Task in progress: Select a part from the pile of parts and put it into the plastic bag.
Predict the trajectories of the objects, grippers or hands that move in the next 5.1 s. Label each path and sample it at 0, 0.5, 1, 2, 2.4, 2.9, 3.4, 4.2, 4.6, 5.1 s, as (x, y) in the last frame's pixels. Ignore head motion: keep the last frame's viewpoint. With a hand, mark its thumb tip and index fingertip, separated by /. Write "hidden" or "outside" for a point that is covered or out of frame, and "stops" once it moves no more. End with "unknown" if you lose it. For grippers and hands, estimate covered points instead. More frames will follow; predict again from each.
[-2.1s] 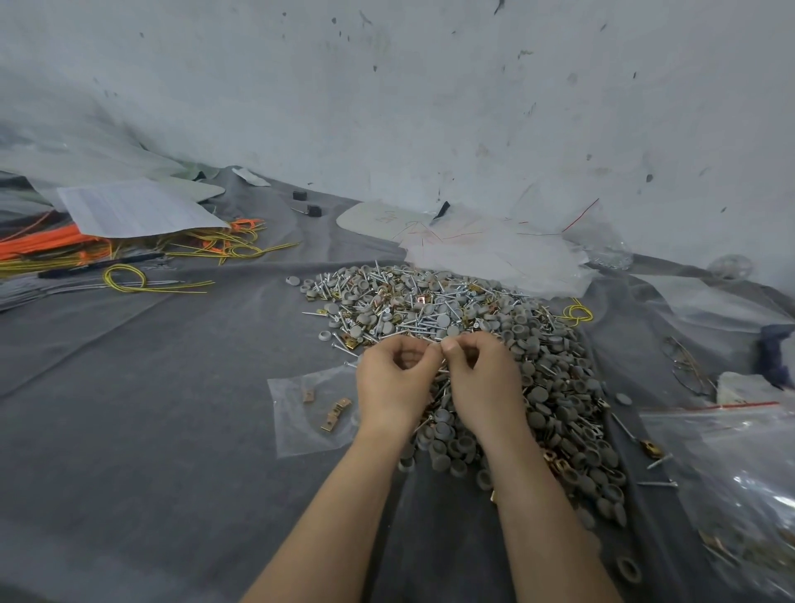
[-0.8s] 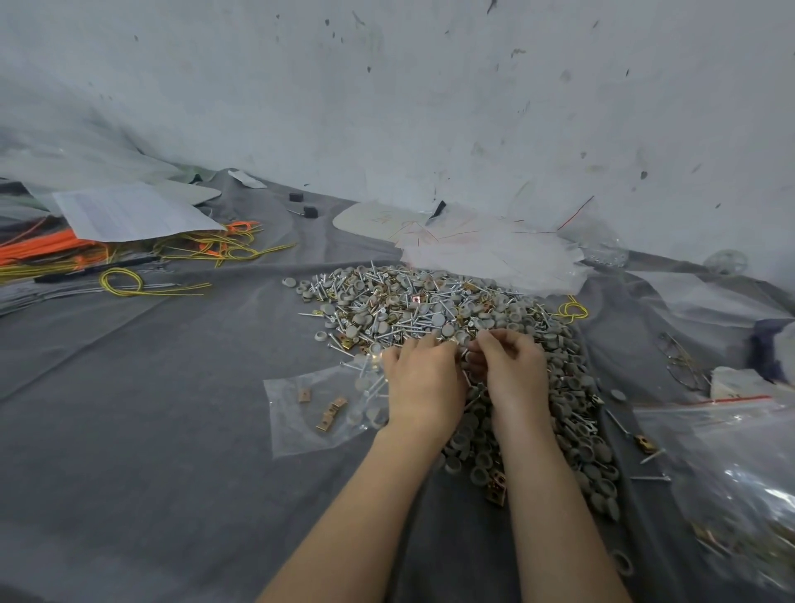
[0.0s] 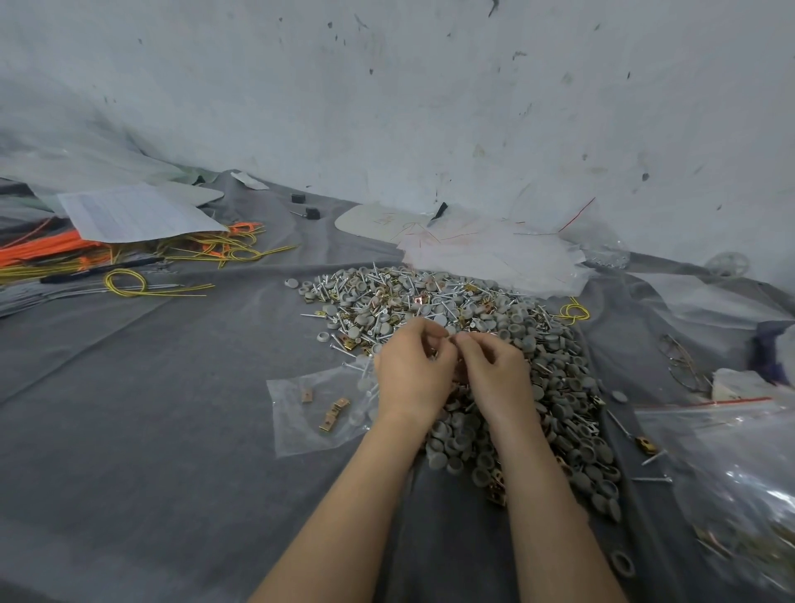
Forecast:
clear zip bag with parts: (325, 408) (336, 404) (339, 396) (349, 351) (317, 313) (350, 391) (342, 382) (346, 384) (340, 380) (348, 388)
small brass clip: (452, 338) (452, 339) (429, 347) hidden hidden hidden hidden hidden hidden hidden
grey plastic cap: hidden hidden hidden hidden (440, 383) (429, 340) hidden hidden hidden hidden
left hand: (444, 334)/(448, 332) (437, 408)/(387, 313) (431, 379)/(381, 305) (410, 317)/(351, 271) (369, 280)/(315, 236) (430, 368)/(401, 302) (413, 341)/(359, 285) (424, 354)/(376, 290) (412, 335)/(355, 283) (434, 372)/(394, 299)
right hand: (459, 333)/(445, 336) (456, 330)/(452, 346) (433, 339)/(427, 348) (476, 345)/(470, 337) (421, 374)/(423, 368) (430, 333)/(436, 330) (407, 372)/(412, 364) (437, 336)/(427, 330) (421, 371)/(432, 373) (416, 333)/(411, 337)

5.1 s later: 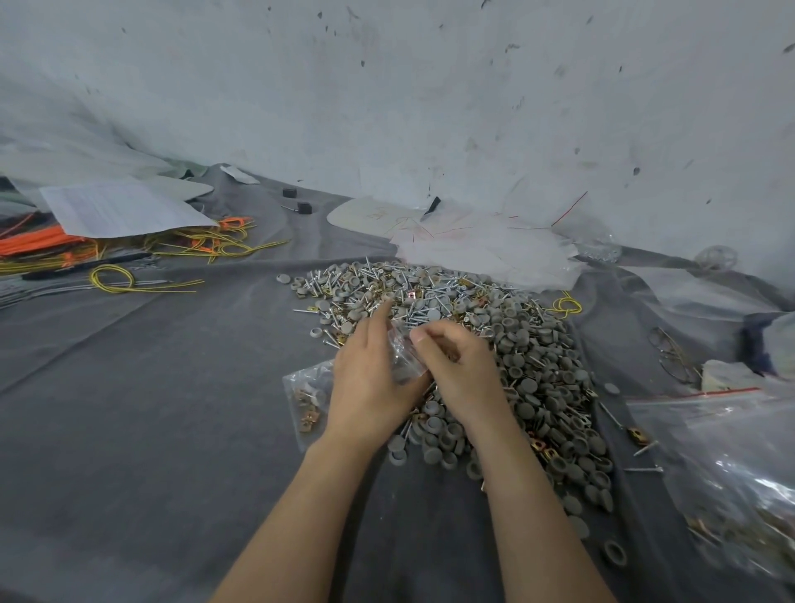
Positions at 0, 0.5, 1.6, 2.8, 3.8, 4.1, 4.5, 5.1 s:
clear zip bag with parts: (342, 383) (334, 377) (335, 379) (331, 380) stops
left hand: (428, 366)/(387, 293) (404, 341)/(351, 286) (412, 346)/(361, 289) (402, 347)/(354, 293) (391, 332)/(336, 287) (389, 331)/(335, 287) (394, 344)/(343, 292) (389, 335)/(334, 288)
right hand: (410, 328)/(405, 332) (406, 386)/(415, 381) (429, 398)/(431, 389) (423, 425)/(421, 414) (411, 429)/(390, 406) (395, 395)/(396, 382) (409, 347)/(409, 340) (386, 379)/(397, 375)

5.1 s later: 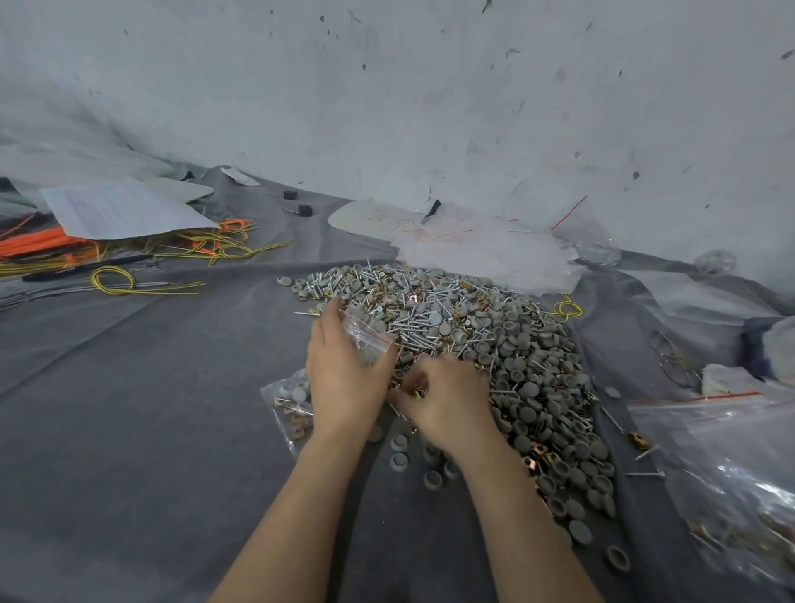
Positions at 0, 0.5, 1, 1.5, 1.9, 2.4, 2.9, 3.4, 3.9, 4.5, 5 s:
left hand: (391, 338)/(336, 291) (404, 356)/(356, 298) (399, 346)/(349, 296) (393, 337)/(340, 292) (410, 366)/(372, 301) (385, 330)/(331, 292) (412, 357)/(366, 298) (394, 336)/(342, 293) (395, 341)/(344, 293) (399, 347)/(350, 296) (396, 339)/(348, 294)
right hand: (388, 382)/(399, 378) (419, 348)/(420, 343) (414, 346)/(411, 346) (401, 401)/(406, 383) (402, 344)/(399, 341) (386, 399)/(394, 392) (410, 338)/(411, 337) (411, 385)/(409, 369) (410, 367)/(414, 364) (413, 357)/(413, 348) (397, 390)/(402, 373)

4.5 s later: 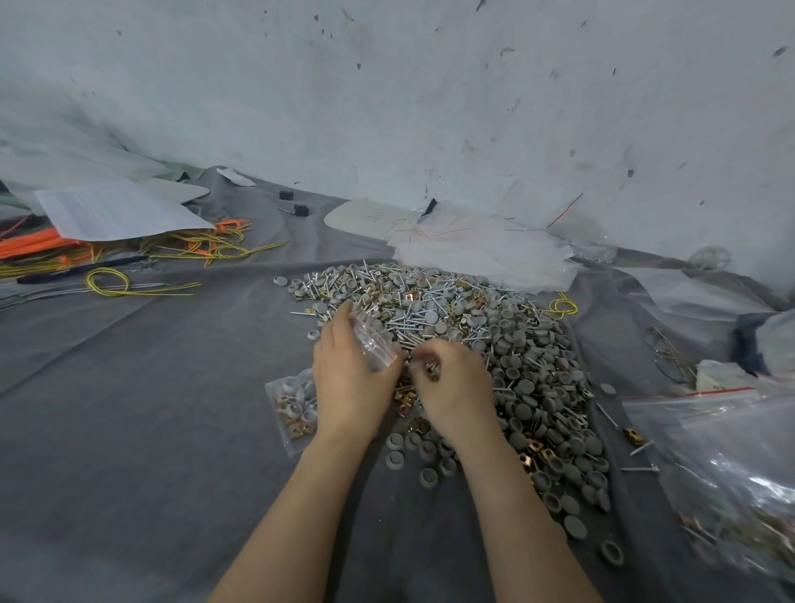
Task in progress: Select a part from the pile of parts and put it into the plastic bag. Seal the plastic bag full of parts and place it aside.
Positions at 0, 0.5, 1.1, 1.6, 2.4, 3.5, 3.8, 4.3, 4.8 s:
clear zip bag with parts: (328, 384) (327, 383) (328, 383) (349, 321) (506, 375) (517, 379) (513, 381) (568, 322) outside
left hand: (395, 345)/(346, 296) (391, 337)/(343, 293) (394, 341)/(344, 293) (400, 331)/(321, 256) (527, 296)/(515, 305) (527, 299)/(521, 320) (514, 301)/(510, 312) (578, 231)/(570, 248) outside
right hand: (409, 356)/(409, 347) (393, 389)/(398, 372) (426, 316)/(432, 315) (367, 292)/(369, 308) (519, 306)/(523, 310) (516, 302)/(523, 308) (505, 304)/(515, 307) (682, 365)/(670, 364) outside

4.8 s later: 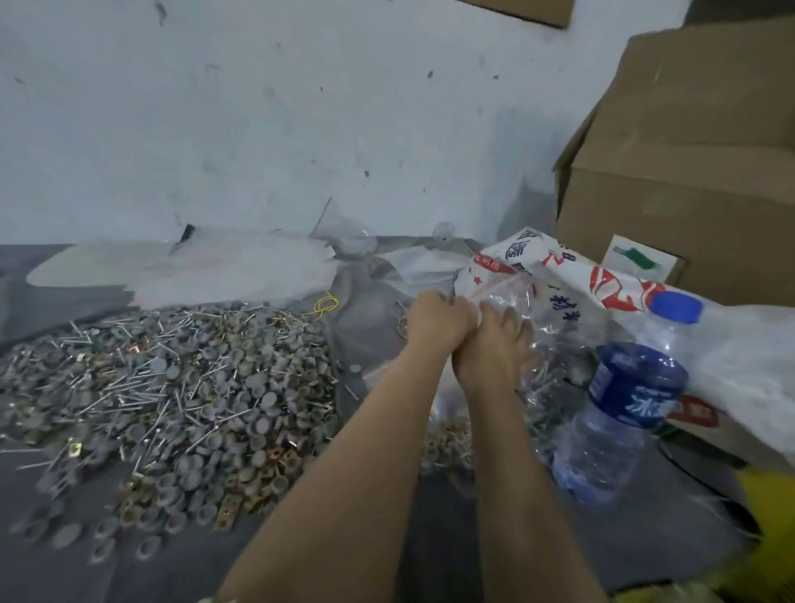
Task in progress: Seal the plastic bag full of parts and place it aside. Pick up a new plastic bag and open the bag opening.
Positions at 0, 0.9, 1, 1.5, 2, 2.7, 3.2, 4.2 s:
empty clear zip bag: hidden (158, 271) (156, 275) (100, 276) (71, 415) (94, 405) (90, 398) (87, 383)
left hand: (458, 301)/(467, 317) (124, 259)/(126, 257) (129, 266)/(130, 267) (116, 263)/(143, 285) (28, 396)/(68, 372) (42, 416)/outside (121, 415)/(135, 410) (77, 420)/(79, 429)
right hand: (475, 317)/(486, 300) (175, 303)/(193, 304) (188, 303)/(194, 301) (98, 305)/(94, 312) (146, 376)/(134, 388) (167, 388)/(152, 398) (135, 399)/(117, 400) (118, 388)/(114, 396)

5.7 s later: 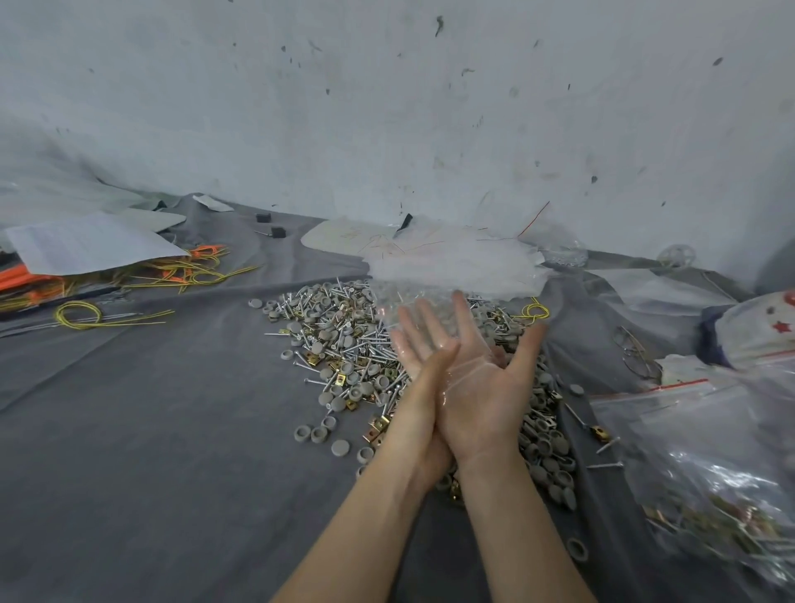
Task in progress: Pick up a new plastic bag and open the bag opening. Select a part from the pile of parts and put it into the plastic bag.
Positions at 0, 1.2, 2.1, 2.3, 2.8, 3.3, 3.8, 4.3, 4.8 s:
empty clear zip bag: (432, 342) (288, 410) (284, 429) (282, 432) (275, 434) (277, 434) (278, 435) (279, 434) (268, 438)
small metal fastener: hidden hidden hidden hidden hidden hidden (395, 366) (346, 364) hidden
left hand: (468, 338)/(455, 308) (392, 399)/(369, 306) (390, 388)/(338, 317) (384, 391)/(338, 320) (377, 381)/(325, 319) (376, 380)/(323, 320) (378, 384)/(327, 321) (371, 385)/(327, 321) (364, 374)/(310, 320)
right hand: (520, 316)/(440, 297) (392, 302)/(351, 360) (404, 345)/(418, 338) (364, 361)/(362, 354) (380, 377)/(382, 370) (391, 378)/(386, 368) (393, 356)/(393, 354) (353, 365)/(345, 361) (385, 384)/(389, 378)

